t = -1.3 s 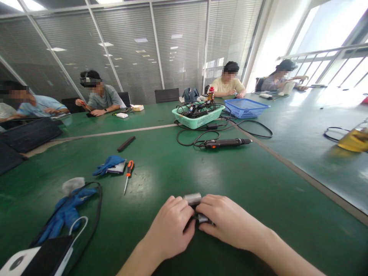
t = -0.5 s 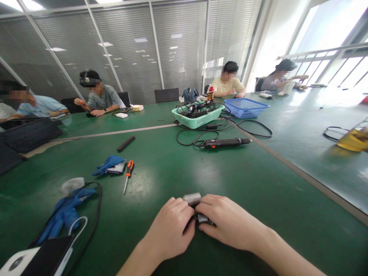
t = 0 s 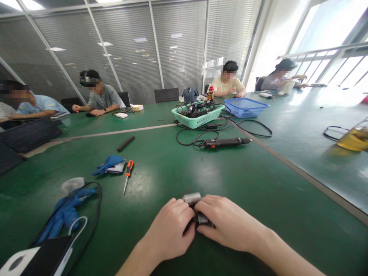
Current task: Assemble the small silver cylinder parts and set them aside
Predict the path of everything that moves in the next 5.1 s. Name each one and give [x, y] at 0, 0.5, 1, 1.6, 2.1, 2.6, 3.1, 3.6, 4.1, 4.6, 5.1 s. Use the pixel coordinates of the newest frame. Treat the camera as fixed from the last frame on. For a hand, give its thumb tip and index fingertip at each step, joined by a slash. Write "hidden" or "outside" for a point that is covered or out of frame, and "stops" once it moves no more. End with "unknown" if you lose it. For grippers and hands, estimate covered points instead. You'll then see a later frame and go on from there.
right hand: [202, 227]/[202, 222] [202, 227]/[202, 222] [203, 229]/[203, 223] [202, 228]/[200, 222] [203, 227]/[200, 222] [203, 228]/[199, 222] [203, 224]/[196, 217] [202, 225]/[196, 217] stops

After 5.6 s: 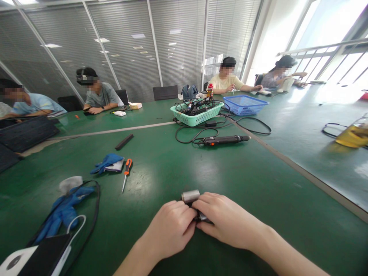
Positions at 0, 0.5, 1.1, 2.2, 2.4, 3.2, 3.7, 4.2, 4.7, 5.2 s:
small silver cylindrical motor: [203, 217] [203, 217] [203, 217] [203, 216] [203, 216] [203, 215] [203, 214] [203, 215] [231, 198] [252, 185]
left hand: [192, 222]/[193, 225] [192, 222]/[193, 224] [192, 221]/[194, 223] [190, 220]/[191, 223] [189, 220]/[190, 222] [189, 215]/[190, 218] [189, 215]/[189, 219] [190, 217]/[191, 220] [194, 220]/[190, 219] [192, 215]/[189, 218]
right hand: [200, 223]/[197, 217] [202, 223]/[197, 217] [201, 223]/[195, 214] [202, 222]/[197, 216] [202, 222]/[197, 215] [202, 220]/[197, 213] [203, 218]/[197, 214] [202, 218]/[198, 215] [209, 219]/[205, 221] [265, 174]/[257, 170]

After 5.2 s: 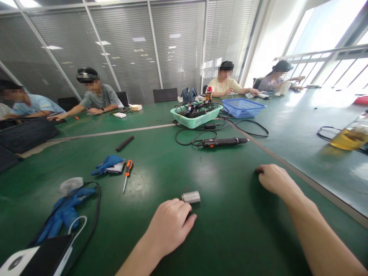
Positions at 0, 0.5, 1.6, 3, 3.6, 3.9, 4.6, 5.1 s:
small silver cylindrical motor: [249, 186] [266, 175] stops
small silver cylindrical motor: [191, 197] [191, 197] [196, 207] stops
left hand: [192, 216]/[189, 219] [181, 203]/[182, 194] [185, 213]/[186, 212] [185, 210]/[187, 214] stops

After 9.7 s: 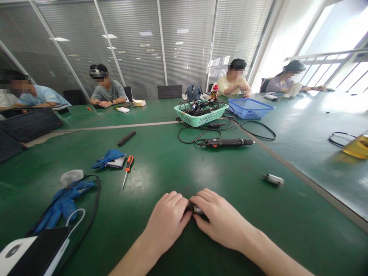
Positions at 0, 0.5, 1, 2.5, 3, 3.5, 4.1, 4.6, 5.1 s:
small silver cylindrical motor: [274, 180] [274, 180] hidden [202, 213] [197, 218] [197, 218] [198, 213] [198, 210] [198, 210]
small silver cylindrical motor: [198, 209] [238, 171] [255, 171] [189, 194] stops
left hand: [187, 210]/[186, 212] [188, 211]/[186, 211] [187, 210]/[186, 212] [181, 202]/[186, 193] [182, 205]/[187, 191] [181, 205]/[186, 189] [184, 207]/[189, 206] [187, 213]/[189, 215] [187, 212]/[189, 216]
right hand: [198, 213]/[191, 210] [239, 174]/[231, 173] [250, 171]/[254, 163] [204, 220]/[199, 212] [199, 227]/[192, 216] [199, 226]/[191, 217] [200, 218]/[196, 216] [201, 214]/[193, 208] [198, 216]/[193, 210]

